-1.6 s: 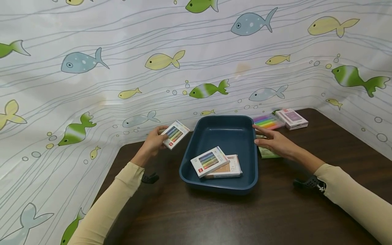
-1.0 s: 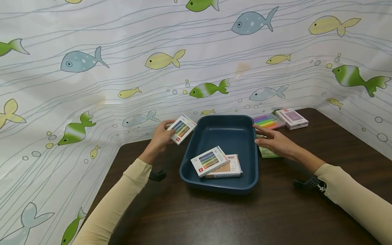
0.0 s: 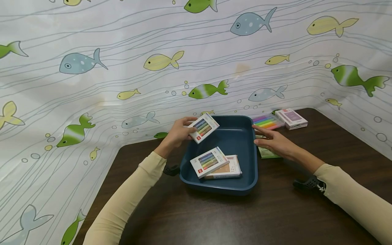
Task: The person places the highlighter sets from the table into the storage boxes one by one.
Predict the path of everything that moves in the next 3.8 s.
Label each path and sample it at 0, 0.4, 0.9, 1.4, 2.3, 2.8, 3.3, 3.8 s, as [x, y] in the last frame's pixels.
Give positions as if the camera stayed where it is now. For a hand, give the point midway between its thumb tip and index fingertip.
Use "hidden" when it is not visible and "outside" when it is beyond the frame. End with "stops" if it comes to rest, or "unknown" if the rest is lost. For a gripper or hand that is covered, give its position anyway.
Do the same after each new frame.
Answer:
white highlighter box: [203, 128] [220, 144] stops
left hand: [194, 123] [196, 122] [192, 125] [188, 129] [189, 133] stops
right hand: [253, 134] [253, 134] [253, 134] [253, 134] [253, 134] [253, 134] [253, 135] [270, 126]

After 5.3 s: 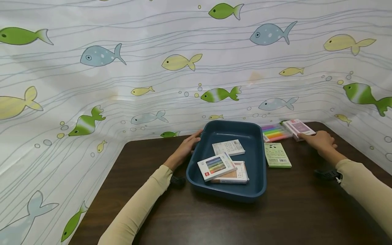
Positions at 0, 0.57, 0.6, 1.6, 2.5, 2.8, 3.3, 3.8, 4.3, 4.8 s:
pink and white highlighter box: [299, 129] [297, 127] [297, 127] [293, 118] [257, 121] [243, 128] [225, 132] [221, 133] [222, 138] [222, 138]
right hand: [309, 137] [308, 129] [308, 128] [305, 118] [269, 118] [255, 123] [235, 125] [229, 126] [229, 120] [243, 114]

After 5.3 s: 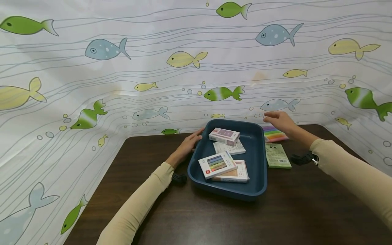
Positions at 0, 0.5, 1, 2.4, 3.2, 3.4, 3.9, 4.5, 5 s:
clear pack of rainbow highlighters: [274, 133] [274, 133] [274, 133] [274, 135] [274, 133] [274, 132] [276, 131] [281, 123] [277, 118]
right hand: [262, 116] [268, 122] [272, 128] [274, 128] [276, 127] [277, 127] [283, 125] [293, 119] [288, 114]

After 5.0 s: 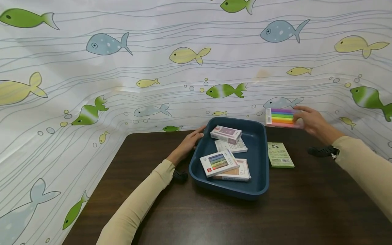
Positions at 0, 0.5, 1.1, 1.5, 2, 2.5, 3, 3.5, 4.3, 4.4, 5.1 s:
clear pack of rainbow highlighters: [284, 118] [271, 119] [256, 126] [249, 128] [242, 133] [232, 139] [228, 146] [227, 150] [222, 161] stops
right hand: [291, 113] [279, 111] [262, 118] [255, 120] [246, 123] [236, 128] [231, 134] [228, 137] [231, 127] [233, 127] [253, 125]

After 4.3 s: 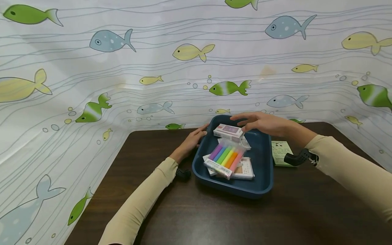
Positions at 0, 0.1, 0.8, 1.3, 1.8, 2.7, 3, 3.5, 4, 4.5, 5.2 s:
light green highlighter box: [283, 152] [283, 152] [283, 152] [283, 152] [283, 152] [284, 156] [284, 156] [284, 155] [286, 155] [292, 153] [282, 142]
right hand: [235, 124] [237, 124] [257, 122] [273, 122] [282, 134] [280, 151] [281, 151] [281, 148] [286, 145] [291, 142] [278, 130]

